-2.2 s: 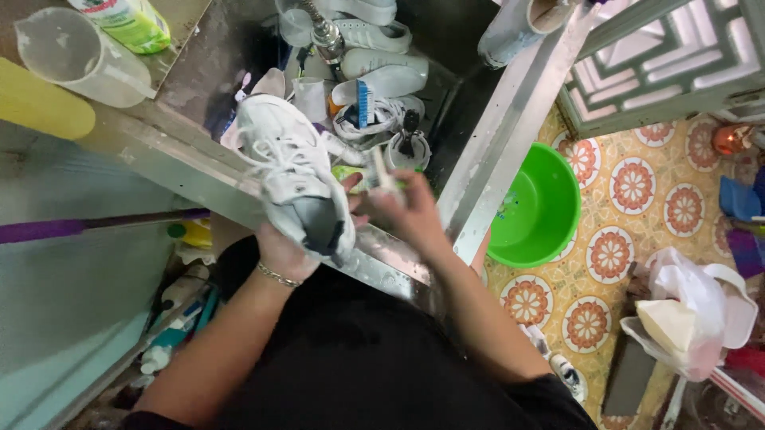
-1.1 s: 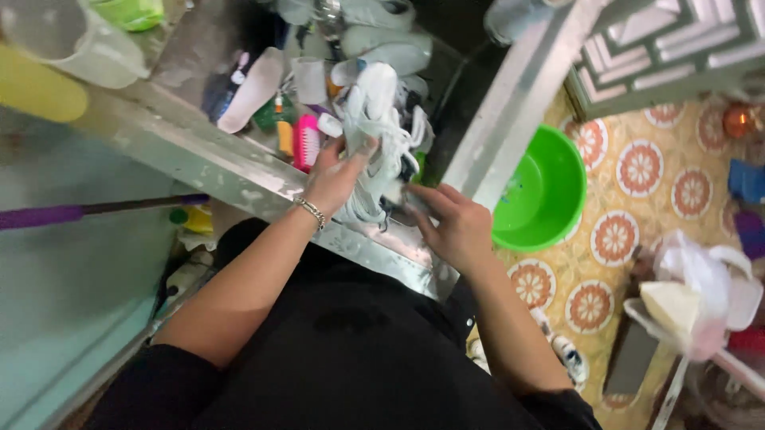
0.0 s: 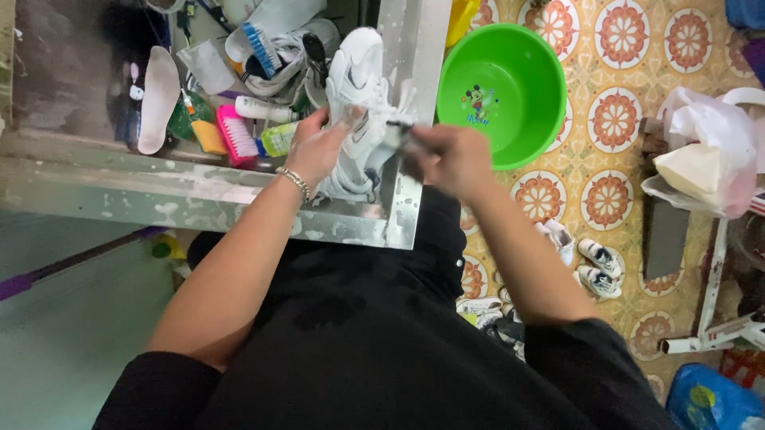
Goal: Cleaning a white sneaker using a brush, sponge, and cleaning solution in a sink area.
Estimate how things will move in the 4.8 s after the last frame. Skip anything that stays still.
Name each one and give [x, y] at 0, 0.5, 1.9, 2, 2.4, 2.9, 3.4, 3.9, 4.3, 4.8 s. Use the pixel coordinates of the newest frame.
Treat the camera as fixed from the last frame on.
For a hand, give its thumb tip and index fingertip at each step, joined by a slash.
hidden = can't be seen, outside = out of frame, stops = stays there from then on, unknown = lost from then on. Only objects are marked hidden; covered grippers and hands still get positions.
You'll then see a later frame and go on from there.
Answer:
white sneaker with navy trim: [356, 113] [359, 107] [366, 116] [369, 112] [364, 110] [365, 111] [357, 110] [368, 112] [372, 118] [376, 121]
white and grey scrub brush: [404, 135] [407, 132] [420, 145] [391, 178] [407, 134] [406, 148] [392, 154] [403, 160] [396, 171] [414, 158]
right hand: [408, 159]/[401, 149] [400, 154]/[398, 147] [413, 165]/[409, 152] [392, 183]/[389, 175] [400, 162]/[415, 162] [392, 167]/[392, 154] [392, 169]/[391, 148] [392, 175]/[398, 172] [391, 176]/[404, 177] [403, 174]/[412, 176]

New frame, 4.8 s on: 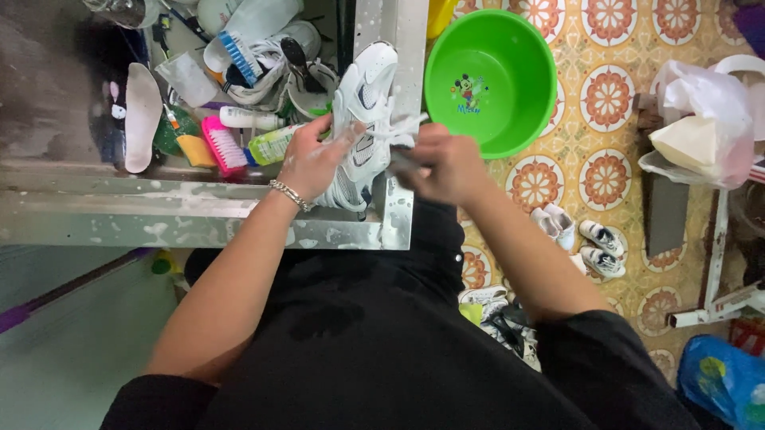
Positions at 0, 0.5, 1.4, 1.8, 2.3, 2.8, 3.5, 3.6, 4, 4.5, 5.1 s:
white sneaker with navy trim: [362, 124] [368, 127] [319, 204] [318, 207] [319, 204] [317, 205] [316, 202] [316, 202] [313, 204] stops
white and grey scrub brush: [404, 159] [406, 163] [378, 198] [366, 213] [355, 218] [356, 218] [357, 198] [354, 188] [360, 217] [352, 204] [352, 208]
left hand: [361, 126]/[345, 125] [378, 132]/[354, 119] [350, 211]/[337, 140] [340, 238]/[343, 154] [338, 240]/[343, 156] [336, 239]/[344, 154] [333, 233]/[340, 151] [334, 230]/[338, 148] [331, 227]/[339, 147] [336, 235]/[343, 150] [336, 239]/[347, 150]
right hand: [394, 176]/[403, 177] [387, 177]/[400, 174] [366, 221]/[349, 198] [357, 217]/[351, 203] [355, 218]/[344, 200] [359, 221]/[355, 202] [355, 213]/[355, 194] [350, 208]/[351, 188] [354, 225]/[354, 205] [352, 212]/[352, 193] [350, 216]/[353, 200]

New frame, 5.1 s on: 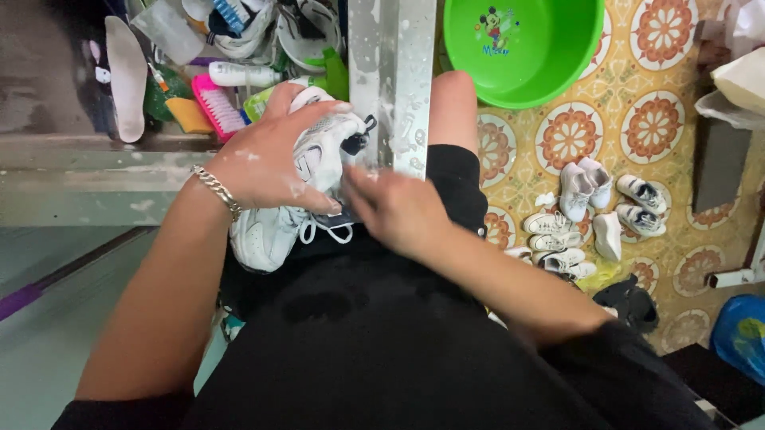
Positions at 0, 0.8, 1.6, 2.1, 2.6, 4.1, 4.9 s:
white sneaker with navy trim: [301, 179] [295, 192] [215, 191] [233, 181] [270, 182] [271, 187] [275, 188]
white and grey scrub brush: [354, 177] [400, 167] [302, 44] [292, 169] [324, 144] [333, 180] [326, 160]
left hand: [333, 215]/[343, 108] [311, 219]/[323, 113] [244, 214]/[220, 103] [267, 202]/[238, 96] [293, 207]/[290, 101] [293, 208]/[298, 108] [295, 210]/[304, 111]
right hand: [351, 186]/[355, 168] [403, 184]/[401, 156] [312, 33]/[324, 38] [301, 174]/[297, 156] [328, 165]/[322, 141] [335, 194]/[332, 172] [326, 177]/[330, 165]

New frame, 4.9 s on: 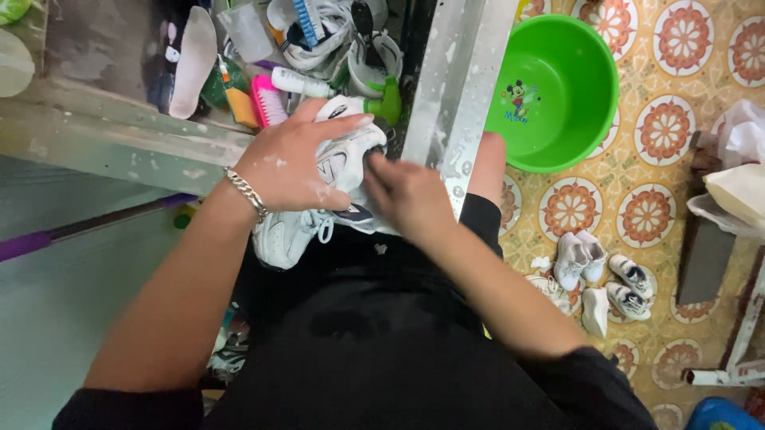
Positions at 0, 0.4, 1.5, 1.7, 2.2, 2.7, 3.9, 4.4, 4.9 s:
white sneaker with navy trim: [325, 182] [326, 182] [325, 185] [325, 188] [312, 192] [330, 201] [349, 200] [347, 207] [350, 213]
white and grey scrub brush: [372, 170] [367, 201] [380, 190] [371, 189] [412, 194] [385, 131] [404, 145] [381, 174] [372, 188]
left hand: [341, 205]/[368, 120] [342, 206]/[366, 118] [338, 207]/[367, 126] [335, 207]/[362, 126] [313, 204]/[344, 125] [331, 204]/[331, 180] [359, 185]/[353, 163] [360, 191]/[356, 174] [361, 202]/[362, 188]
right hand: [368, 185]/[374, 175] [372, 209]/[372, 185] [382, 204]/[384, 189] [369, 202]/[367, 184] [415, 213]/[416, 189] [380, 163]/[397, 127] [399, 176]/[405, 155] [387, 184]/[390, 161] [384, 183]/[388, 171]

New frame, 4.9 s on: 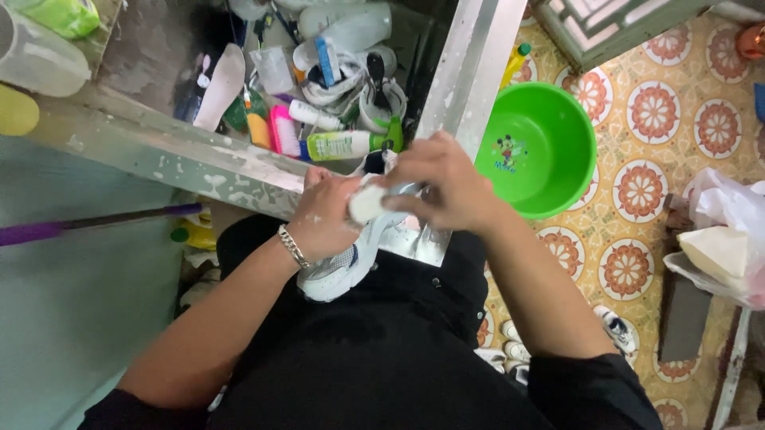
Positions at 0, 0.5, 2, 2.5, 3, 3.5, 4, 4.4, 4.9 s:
white sneaker with navy trim: [351, 231] [359, 230] [353, 227] [336, 174] [298, 67] [263, 30] stops
white and grey scrub brush: [378, 201] [400, 180] [372, 206] [440, 136] [428, 140] [435, 127] [435, 122] hidden hidden
light grey insole: [221, 87] [221, 87] [221, 87] [221, 87] [221, 87] [221, 87] [231, 79] [212, 65] [167, 82]
left hand: [364, 219]/[365, 206] [375, 215]/[369, 207] [367, 216]/[362, 206] [346, 160]/[331, 142] [287, 49]/[281, 51] [218, 107]/[210, 102] [238, 98]/[224, 90] [247, 108]/[226, 84] [211, 133]/[204, 143]
right hand: [389, 196]/[393, 188] [402, 186]/[405, 175] [385, 199]/[391, 187] [438, 142]/[446, 129] [426, 145]/[433, 135] [434, 132]/[442, 124] [428, 128]/[441, 114] [367, 152]/[369, 133] [335, 155]/[361, 163]

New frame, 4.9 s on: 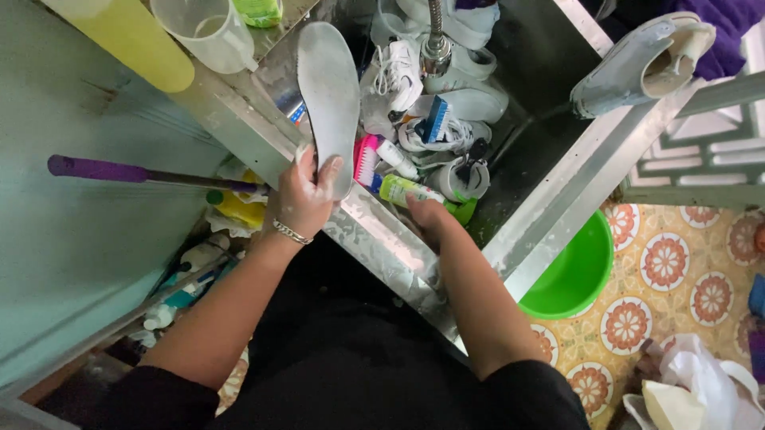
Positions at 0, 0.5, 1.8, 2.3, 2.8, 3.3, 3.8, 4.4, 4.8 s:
light grey insole: [330, 105] [329, 78] [351, 83] [373, 100] [389, 103] [383, 91] [377, 82] [387, 94] [393, 101]
green spray bottle: [412, 195] [416, 193] [400, 178] [404, 179] [405, 199] [404, 203] [393, 176] [419, 176] [532, 314]
left hand: [335, 156]/[323, 159] [345, 152]/[325, 133] [343, 147]/[328, 122] [357, 148]/[357, 133] [359, 173]/[363, 132] [359, 164]/[360, 124] [353, 158]/[356, 125] [343, 157]/[355, 131] [348, 163]/[356, 138]
right hand: [403, 195]/[418, 209] [443, 182]/[446, 197] [390, 193]/[387, 155] [403, 180]/[409, 170] [389, 209]/[391, 182] [403, 204]/[398, 197] [369, 185]/[382, 172] [415, 171]/[418, 161] [545, 336]/[527, 279]

